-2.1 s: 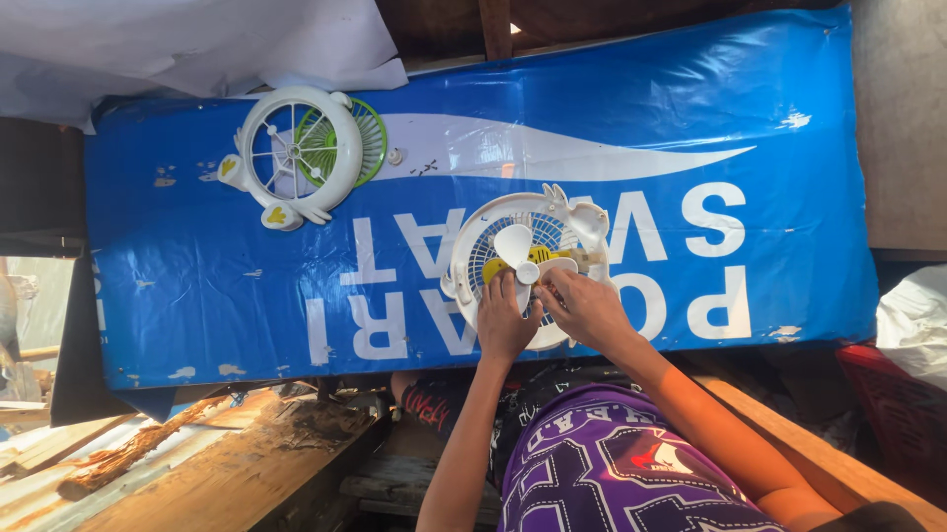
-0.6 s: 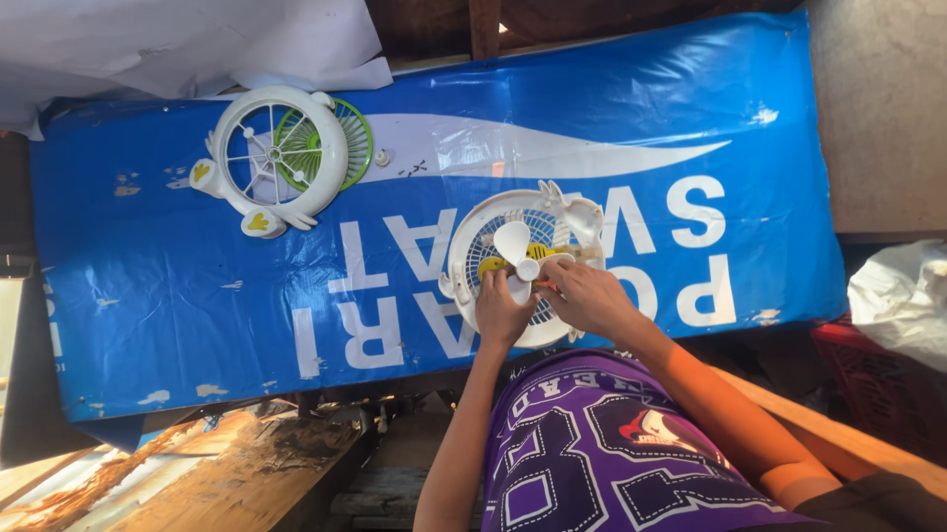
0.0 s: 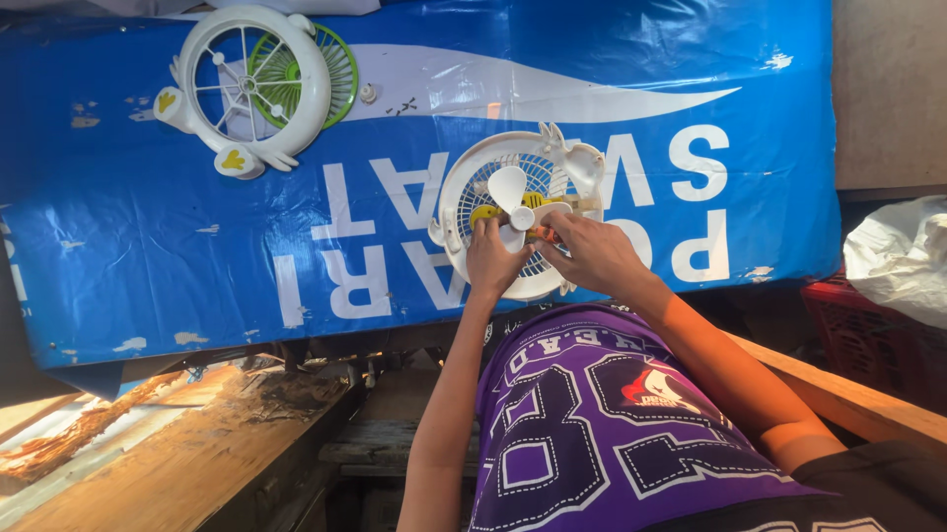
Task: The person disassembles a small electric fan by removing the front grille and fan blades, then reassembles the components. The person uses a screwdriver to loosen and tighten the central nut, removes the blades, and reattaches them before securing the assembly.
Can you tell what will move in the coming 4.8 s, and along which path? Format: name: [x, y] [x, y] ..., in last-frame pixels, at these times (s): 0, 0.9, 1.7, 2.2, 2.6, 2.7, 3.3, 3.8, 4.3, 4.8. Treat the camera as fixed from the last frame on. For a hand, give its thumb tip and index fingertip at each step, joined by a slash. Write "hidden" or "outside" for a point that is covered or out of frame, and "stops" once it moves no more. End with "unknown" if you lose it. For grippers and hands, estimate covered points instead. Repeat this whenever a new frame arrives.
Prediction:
fan blades with motor and yellow bracket: [521, 216] [520, 216] [517, 214] [516, 215] [518, 219] [520, 219] [516, 220] [514, 217] [523, 217] [543, 222]
left hand: [531, 250]/[506, 221] [514, 237]/[505, 219] [515, 236]/[501, 218] [513, 234]/[501, 218] [517, 236]/[504, 222] [514, 237]/[505, 225] [513, 238]/[501, 223] [511, 235]/[496, 220] [510, 227]/[506, 218] [531, 234]/[527, 223]
right hand: [539, 247]/[551, 232] [539, 229]/[552, 229] [530, 235]/[539, 221] [526, 246]/[533, 230] [530, 244]/[535, 226] [533, 238]/[542, 232] [532, 236]/[541, 232] [534, 228]/[541, 225] [552, 227]/[559, 228] [574, 239]/[580, 244]

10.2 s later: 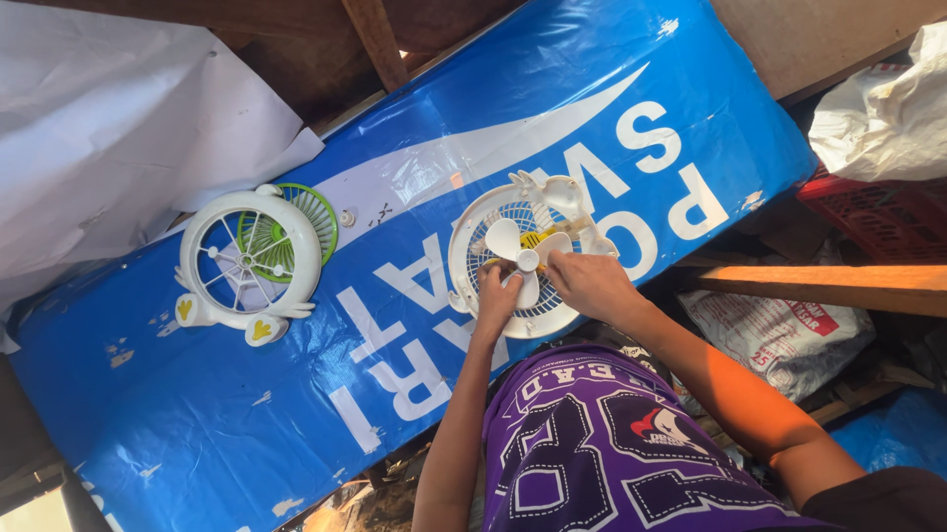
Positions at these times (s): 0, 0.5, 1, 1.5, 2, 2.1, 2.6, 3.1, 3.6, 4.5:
orange screwdriver: hidden [545, 274] [547, 276] hidden hidden hidden hidden hidden [549, 271] [584, 247]
right hand: [547, 271]/[560, 269] [543, 281]/[558, 275] [545, 284]/[556, 274] [549, 285]/[555, 274] [548, 273]/[564, 276] [547, 274]/[557, 271] [544, 284]/[550, 275] [546, 290]/[549, 278] [544, 277]/[555, 263] [595, 247]/[588, 238]

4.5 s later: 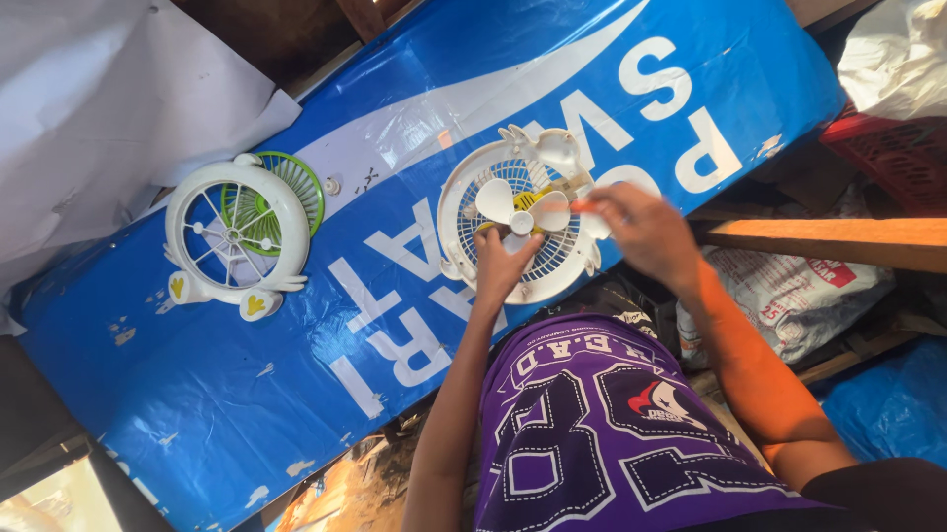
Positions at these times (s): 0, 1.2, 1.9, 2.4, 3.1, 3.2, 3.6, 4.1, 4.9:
white fan rear housing with grille: [521, 217] [535, 211] [610, 202] stops
fan blades with motor and yellow bracket: [521, 219] [489, 224] [486, 242] [496, 237] [516, 240] [520, 240] [537, 234] [542, 238] [523, 228]
orange screwdriver: [589, 205] [611, 151] [635, 127] [605, 148] stops
left hand: [538, 241]/[505, 232] [496, 245]/[471, 229] [486, 261]/[473, 247] [497, 258]/[487, 243] [501, 257]/[503, 248] [500, 246]/[504, 250] [486, 238]/[466, 220] [543, 265]/[525, 223] [503, 243]/[496, 227]
right hand: [600, 206]/[592, 196] [558, 223]/[566, 185] [636, 153]/[644, 129] [603, 177]/[617, 149] [541, 248]/[533, 198] [542, 246]/[536, 203] [564, 228]/[553, 217] [566, 226]/[557, 227] [538, 265]/[549, 212]

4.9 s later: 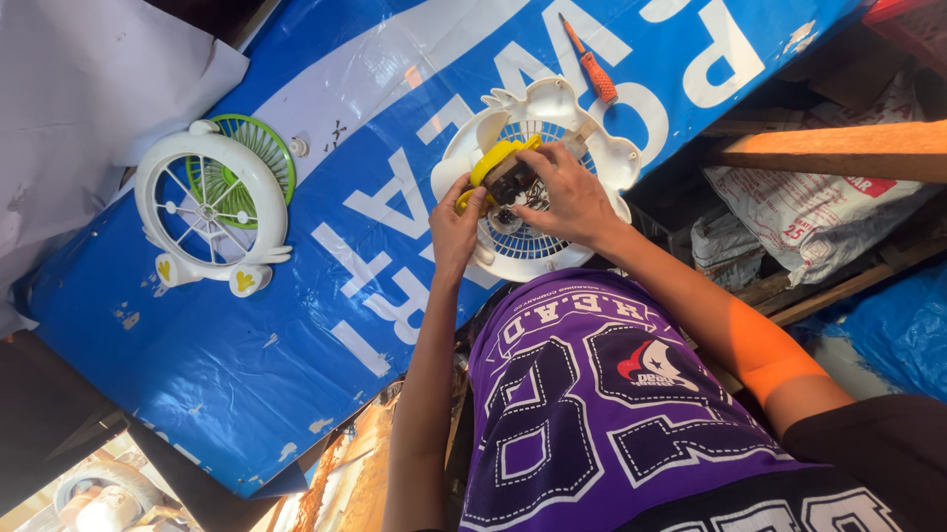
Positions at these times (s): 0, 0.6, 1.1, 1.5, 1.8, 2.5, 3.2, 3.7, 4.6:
fan blades with motor and yellow bracket: [500, 171] [504, 166] [506, 174] [505, 190] [506, 206] [509, 214] [519, 190] [517, 171] [505, 189]
left hand: [482, 190]/[475, 172] [492, 189]/[481, 180] [491, 194]/[482, 186] [501, 205]/[473, 167] [508, 213]/[493, 176] [517, 231]/[510, 189] [497, 206]/[469, 158] [495, 190]/[486, 166] [488, 200]/[471, 184]
right hand: [518, 212]/[523, 152] [506, 204]/[519, 148] [513, 213]/[522, 159] [520, 222]/[521, 169] [528, 239]/[522, 189] [528, 246]/[529, 194] [530, 222]/[539, 166] [521, 199]/[543, 147] [522, 220]/[530, 154]

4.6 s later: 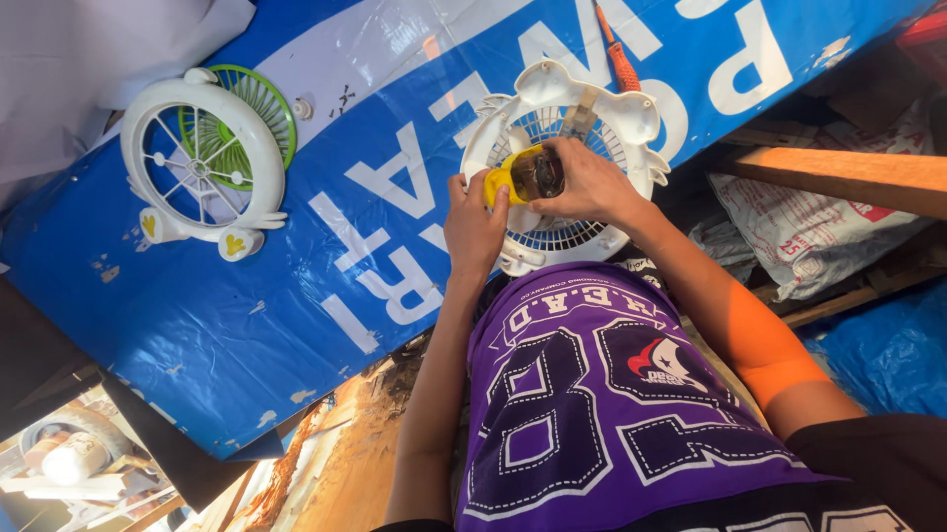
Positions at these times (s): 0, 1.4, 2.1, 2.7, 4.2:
fan blades with motor and yellow bracket: [521, 177] [539, 171] [553, 170] [549, 174] [593, 140]
left hand: [504, 187]/[487, 169] [497, 184]/[427, 106] [548, 204]/[537, 150] [530, 191]/[532, 152] [486, 191]/[487, 176]
right hand: [535, 210]/[550, 144] [558, 202]/[558, 147] [574, 200]/[570, 140] [569, 203]/[565, 144] [644, 184]/[661, 147]

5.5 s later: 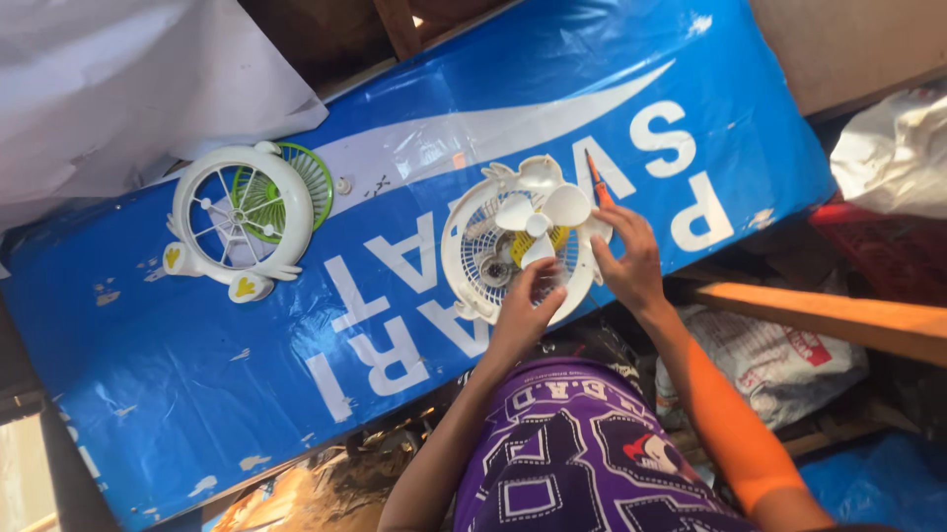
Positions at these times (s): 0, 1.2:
left hand: [567, 296]/[555, 261] [516, 260]/[507, 239]
right hand: [598, 239]/[599, 216] [582, 265]/[577, 244]

